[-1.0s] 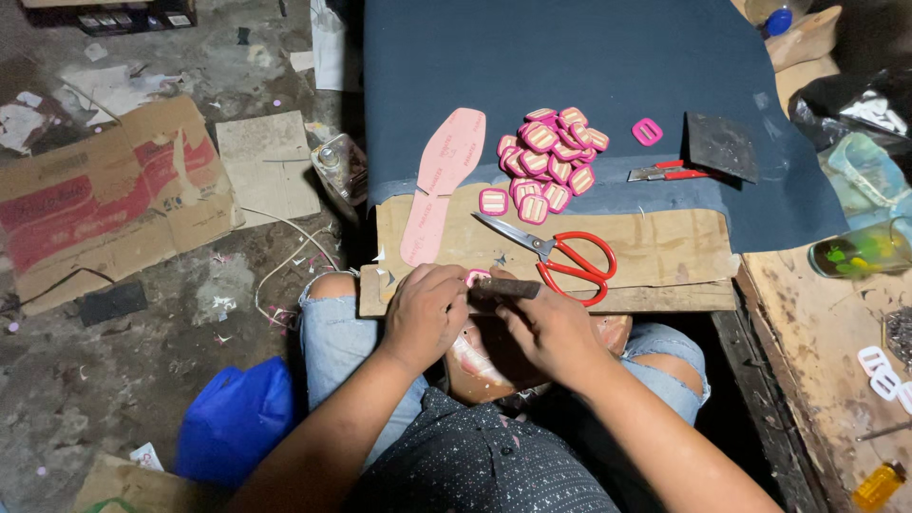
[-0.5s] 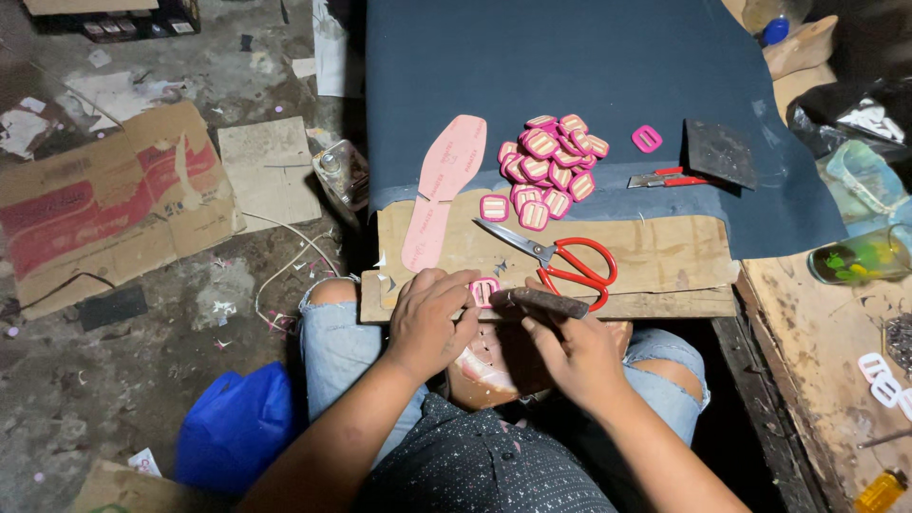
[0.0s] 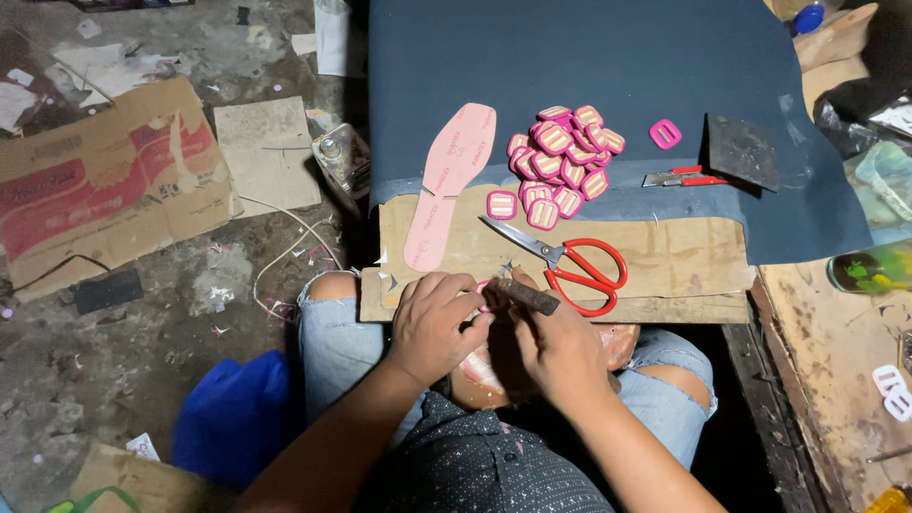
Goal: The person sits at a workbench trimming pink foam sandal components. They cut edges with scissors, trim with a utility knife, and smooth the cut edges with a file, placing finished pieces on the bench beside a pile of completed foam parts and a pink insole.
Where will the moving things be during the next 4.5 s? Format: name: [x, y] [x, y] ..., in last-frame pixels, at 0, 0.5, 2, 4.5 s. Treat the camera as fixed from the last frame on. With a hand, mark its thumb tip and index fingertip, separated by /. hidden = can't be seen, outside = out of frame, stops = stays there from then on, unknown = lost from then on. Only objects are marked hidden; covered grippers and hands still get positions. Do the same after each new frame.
wooden-handled cobbler's hammer: [536, 313] [560, 339] [633, 282] [648, 290]
red utility knife: [688, 180] [688, 180] [688, 180] [706, 200]
pink foam buckle piece: [484, 294] [494, 299] [494, 288] [683, 136]
left hand: [486, 321]/[480, 306] [485, 328]/[480, 308] [488, 314]/[488, 299] outside/[689, 491]
right hand: [516, 322]/[515, 275] [528, 341]/[526, 302] [601, 270]/[612, 238] [711, 205]/[715, 199]

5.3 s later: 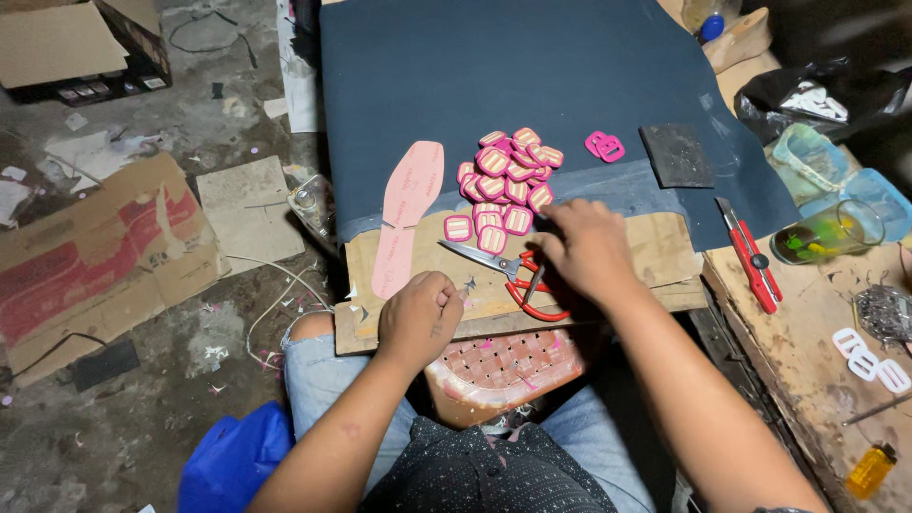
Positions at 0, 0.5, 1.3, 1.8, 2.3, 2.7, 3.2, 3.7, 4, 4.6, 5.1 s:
wooden-handled cobbler's hammer: [604, 294] [604, 294] [650, 252] [651, 270] stops
red-handled scissors: [513, 268] [513, 268] [513, 268] [511, 267] [514, 305] [508, 352] [511, 362] stops
pink foam buckle piece: hidden [494, 276] [451, 304] [457, 302] [441, 288] [441, 285] [446, 290] stops
left hand: [462, 294]/[447, 300] [471, 292]/[467, 266] [443, 311]/[444, 286] [449, 305]/[448, 286] [439, 294]/[433, 277] [432, 290]/[430, 269] [429, 289]/[437, 277] [431, 290]/[437, 278] [433, 292]/[437, 279] [432, 288]/[431, 280] [434, 291]/[437, 285]
right hand: [537, 240]/[547, 213] [510, 290]/[516, 279] [637, 252]/[659, 234] [534, 295]/[535, 258] [534, 342]/[532, 307] [526, 372]/[504, 373] [541, 371]/[504, 385] [511, 384]/[511, 384] [510, 389]/[515, 392] [515, 386]/[513, 387] [511, 385]/[505, 389]

